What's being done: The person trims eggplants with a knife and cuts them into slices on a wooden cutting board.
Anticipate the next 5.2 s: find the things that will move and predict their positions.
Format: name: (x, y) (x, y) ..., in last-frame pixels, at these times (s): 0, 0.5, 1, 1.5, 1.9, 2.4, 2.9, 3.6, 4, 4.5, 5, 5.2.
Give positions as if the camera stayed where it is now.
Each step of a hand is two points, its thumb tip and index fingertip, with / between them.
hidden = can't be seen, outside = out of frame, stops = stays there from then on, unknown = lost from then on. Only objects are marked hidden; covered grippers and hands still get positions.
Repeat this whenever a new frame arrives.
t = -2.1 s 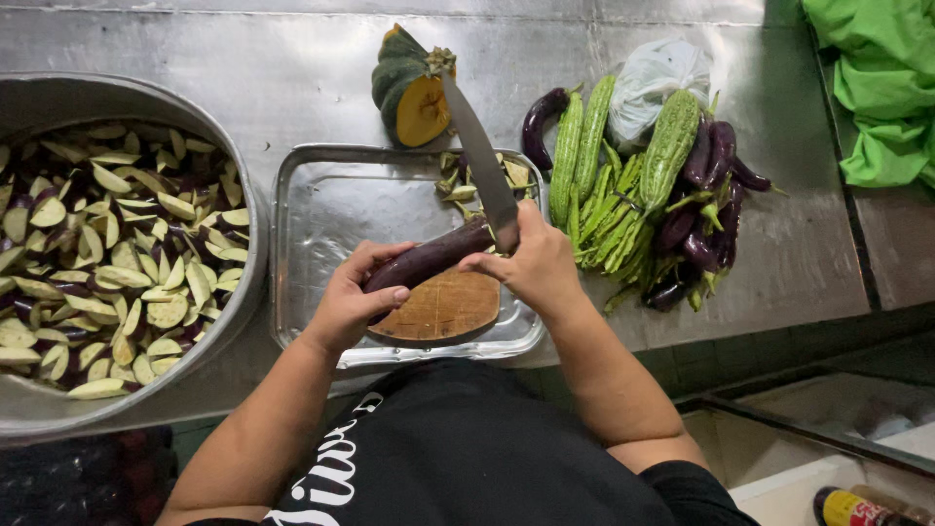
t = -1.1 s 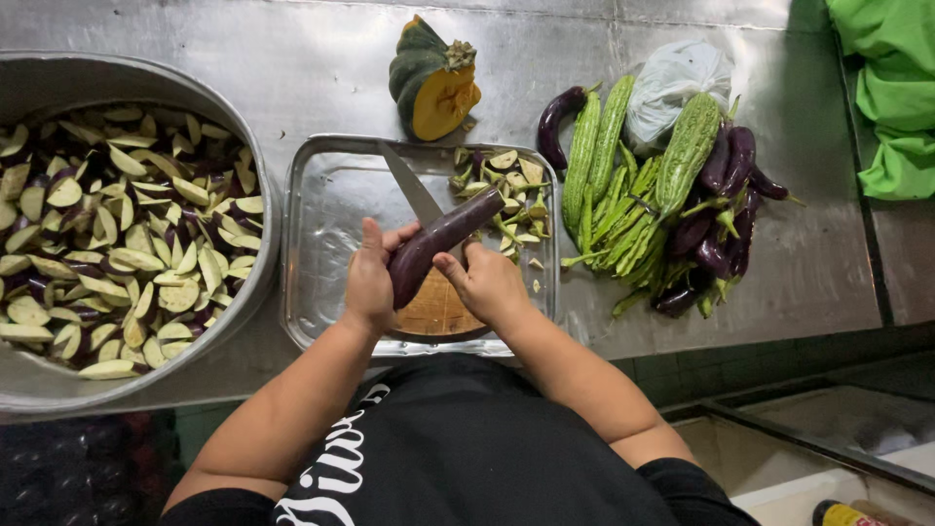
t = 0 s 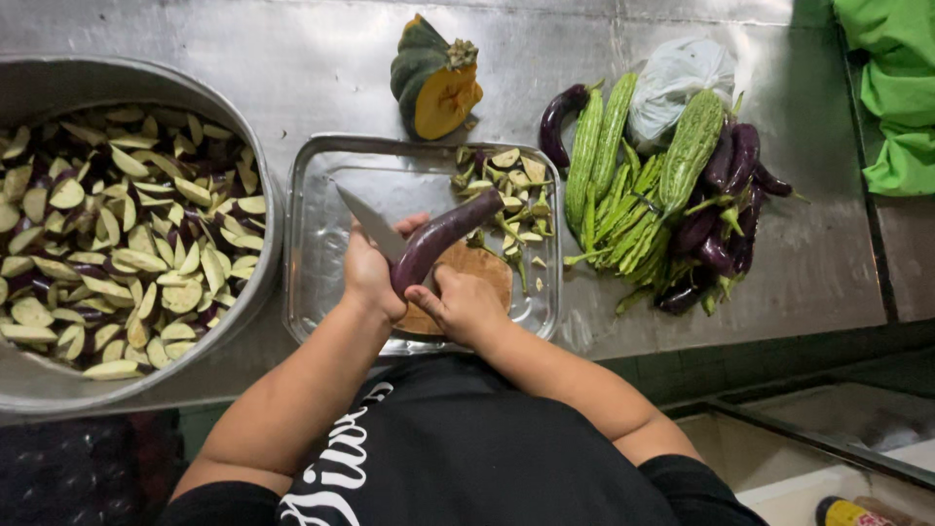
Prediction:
kitchen knife with black handle: (380, 234) (370, 247) (404, 235) (465, 278) (464, 285) (449, 283) (455, 293) (441, 286) (457, 289) (472, 298) (448, 300) (434, 286)
long purple eggplant: (440, 235) (427, 237) (420, 203) (372, 245) (375, 253) (377, 253) (365, 252) (370, 249) (384, 261) (383, 263) (374, 255) (375, 255)
left hand: (355, 211)/(422, 220) (390, 221)/(416, 222) (399, 204)/(422, 203) (381, 291)/(385, 266) (405, 282)/(418, 273) (407, 280)/(419, 269) (407, 277)/(415, 269) (412, 277)/(417, 270) (399, 278)/(408, 271) stops
right hand: (408, 291)/(438, 291) (399, 304)/(416, 287) (425, 261)/(430, 284) (490, 307)/(499, 303) (506, 318)/(502, 305) (483, 313)/(480, 302) (493, 326)/(489, 312) (476, 318)/(474, 309) (479, 321)/(484, 310) (486, 334)/(492, 323) (481, 336)/(480, 328) (467, 321)/(467, 313)

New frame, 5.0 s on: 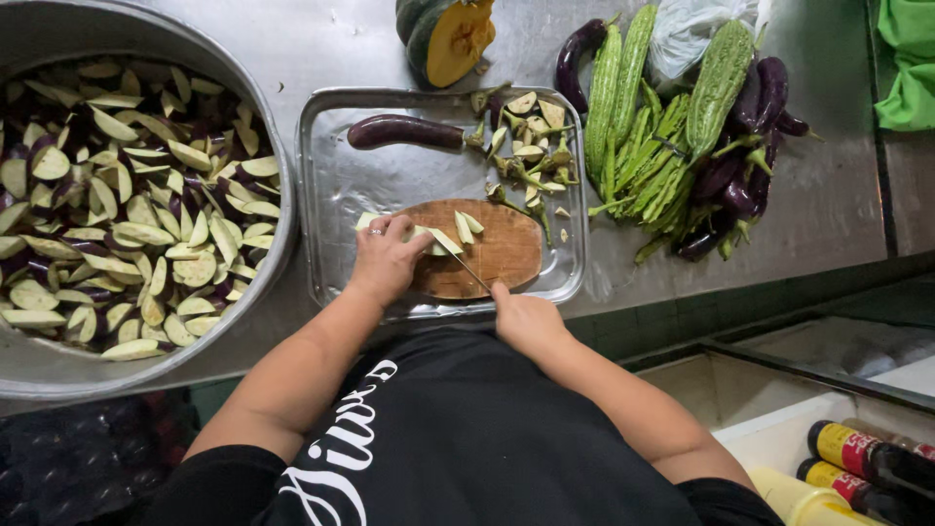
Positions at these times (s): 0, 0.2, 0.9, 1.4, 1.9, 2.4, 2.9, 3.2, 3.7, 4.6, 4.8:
kitchen knife with black handle: (467, 269) (451, 253) (523, 258) (518, 256) (524, 250) (507, 258) (511, 236) (502, 209) (526, 190) (492, 211) (542, 172)
left hand: (419, 251)/(431, 238) (418, 251)/(428, 235) (472, 259)/(470, 216) (458, 210)/(461, 207) (449, 215)/(450, 190) (429, 250)/(439, 238) (467, 253)/(466, 236) (483, 249)/(480, 231) (491, 253)/(482, 235) (483, 250)/(472, 229) (471, 235)/(461, 216)
right hand: (504, 306)/(502, 297) (488, 289)/(486, 280) (531, 305)/(533, 287) (527, 301)/(532, 286) (530, 294)/(536, 278) (519, 301)/(524, 281) (503, 279)/(513, 266) (503, 265)/(519, 235) (504, 247)/(519, 230) (505, 242)/(510, 285) (537, 220)/(546, 241)

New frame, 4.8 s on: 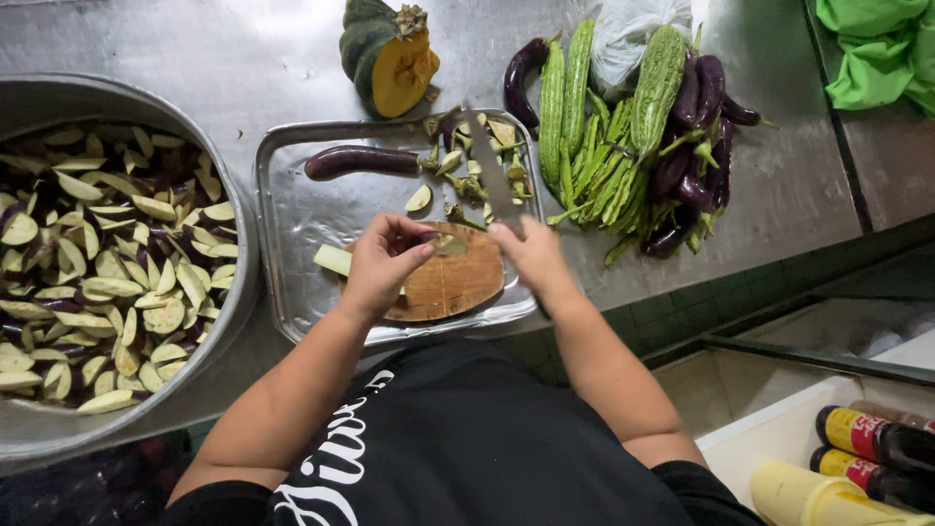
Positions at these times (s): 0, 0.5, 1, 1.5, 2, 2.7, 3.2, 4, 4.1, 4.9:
kitchen knife with black handle: (494, 183) (520, 164) (442, 263) (450, 275) (435, 271) (428, 278) (433, 276) (432, 271) (423, 281) (419, 287)
long purple eggplant: (342, 263) (342, 263) (374, 274) (379, 252) (378, 250) (359, 248) (357, 248) (353, 258) (353, 259) (348, 267)
left hand: (429, 248)/(418, 231) (450, 201)/(444, 182) (369, 291)/(368, 259) (404, 263)/(407, 253) (402, 263)/(403, 251) (383, 257)/(385, 253) (363, 263)/(374, 255) (364, 265)/(371, 261) (364, 262)/(371, 259) (359, 267)/(358, 264)
right hand: (493, 228)/(507, 247) (522, 202)/(522, 206) (477, 301)/(482, 291) (491, 308)/(489, 297) (477, 306)/(475, 298) (464, 313)/(463, 302) (448, 308)/(453, 299) (448, 302)/(454, 292) (452, 311)/(460, 301) (442, 319)/(452, 310)

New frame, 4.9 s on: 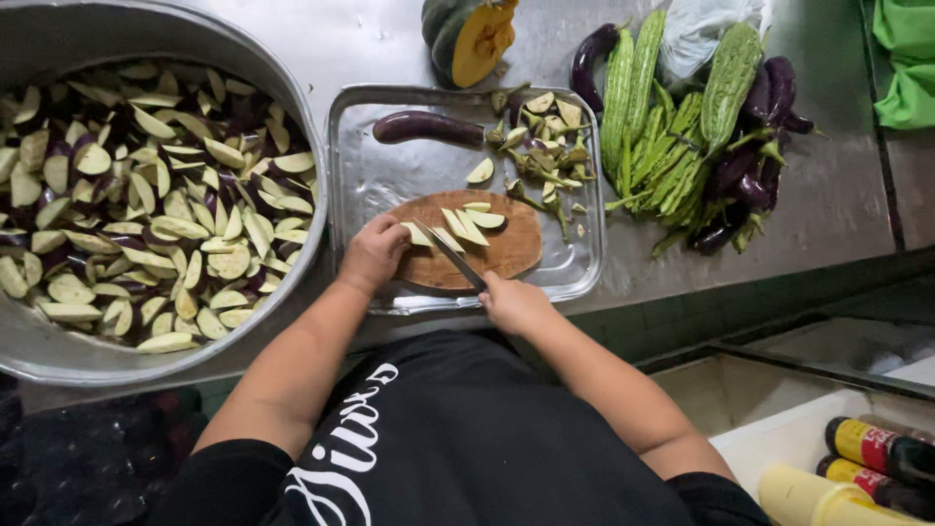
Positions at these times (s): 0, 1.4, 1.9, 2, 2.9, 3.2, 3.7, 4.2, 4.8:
kitchen knife with black handle: (459, 263) (509, 239) (488, 250) (478, 243) (313, 256) (444, 220) (614, 235) (654, 259) (654, 149)
long purple eggplant: (415, 234) (471, 200) (447, 211) (422, 197) hidden hidden hidden hidden hidden
curved purple eggplant: (586, 64) (586, 64) (586, 64) (586, 64) (586, 64) (586, 64) (586, 64) (596, 49) (569, 199)
left hand: (404, 238)/(404, 234) (484, 222)/(479, 198) (458, 210)/(459, 195) (432, 189)/(425, 179) (191, 195)/(169, 181) (308, 167)/(324, 181) (571, 159)/(563, 140) (598, 85)/(578, 41) (590, 208)/(580, 183)
right hand: (480, 297)/(490, 289) (524, 269)/(524, 256) (505, 280)/(505, 279) (498, 277)/(497, 274) (347, 296)/(349, 267) (454, 273)/(454, 253) (608, 273)/(603, 269) (664, 296)/(661, 302) (639, 193)/(636, 182)

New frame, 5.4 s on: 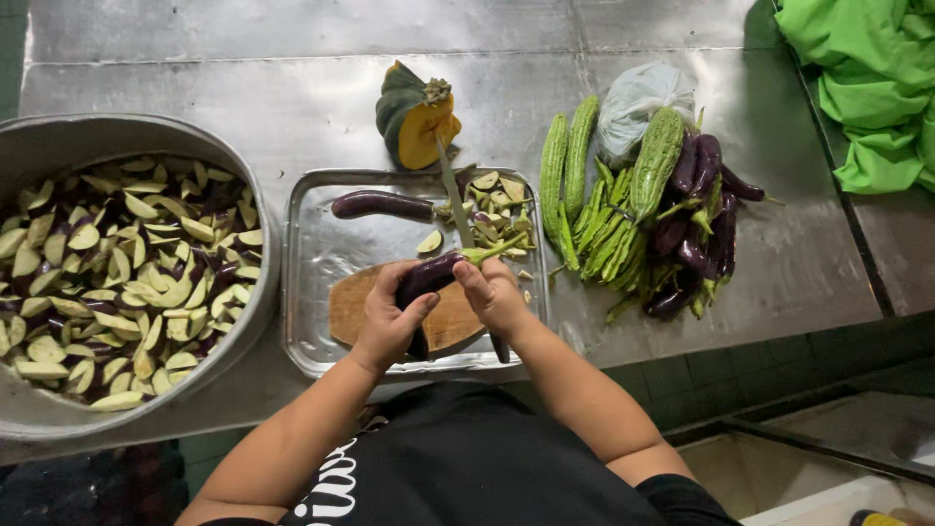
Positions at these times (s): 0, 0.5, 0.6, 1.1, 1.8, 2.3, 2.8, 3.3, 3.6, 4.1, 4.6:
kitchen knife with black handle: (462, 219) (459, 242) (471, 236) (438, 245) (437, 238) (428, 233) (402, 245) (375, 258) (378, 283) (400, 279) (467, 280)
curved purple eggplant: (416, 285) (405, 278) (399, 287) (404, 331) (432, 298) (438, 271) (436, 240) (417, 229) (383, 241) (396, 232) (392, 281)
left hand: (433, 297)/(420, 267) (419, 277)/(408, 261) (401, 267)/(407, 268) (411, 290)/(431, 299) (399, 307)/(424, 289) (399, 293)/(419, 274) (406, 267)/(421, 259) (391, 271)/(393, 237) (355, 255)/(398, 251) (332, 255)/(394, 237) (400, 315)/(399, 311)
right hand: (456, 267)/(459, 279) (481, 240)/(474, 284) (495, 228)/(477, 272) (449, 310)/(484, 256) (453, 295)/(493, 264) (431, 299)/(470, 270) (415, 299)/(448, 285) (406, 299)/(429, 299) (392, 322)/(421, 319) (420, 286)/(417, 313) (476, 304)/(485, 306)

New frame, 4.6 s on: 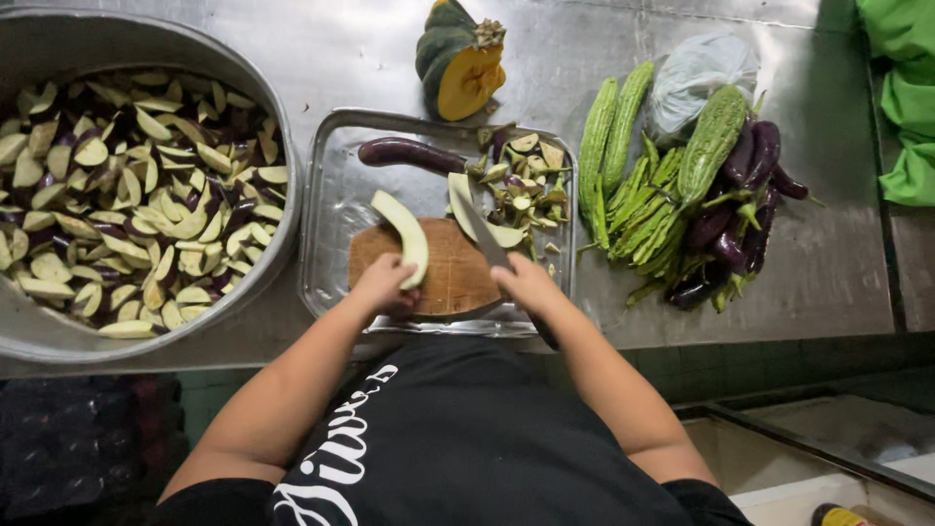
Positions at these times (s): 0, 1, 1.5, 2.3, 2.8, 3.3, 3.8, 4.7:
kitchen knife with black handle: (486, 241) (471, 273) (475, 276) (471, 277) (449, 279) (469, 281) (443, 286) (450, 283)
curved purple eggplant: (408, 234) (393, 251) (388, 251) (382, 251) (380, 247) (380, 247) (378, 246) (388, 246)
right hand: (495, 268)/(502, 270) (503, 313)/(502, 297) (520, 306)/(506, 290) (508, 314)/(508, 301) (482, 308)/(474, 292) (494, 316)/(497, 302) (473, 313)/(471, 302) (480, 312)/(481, 305)

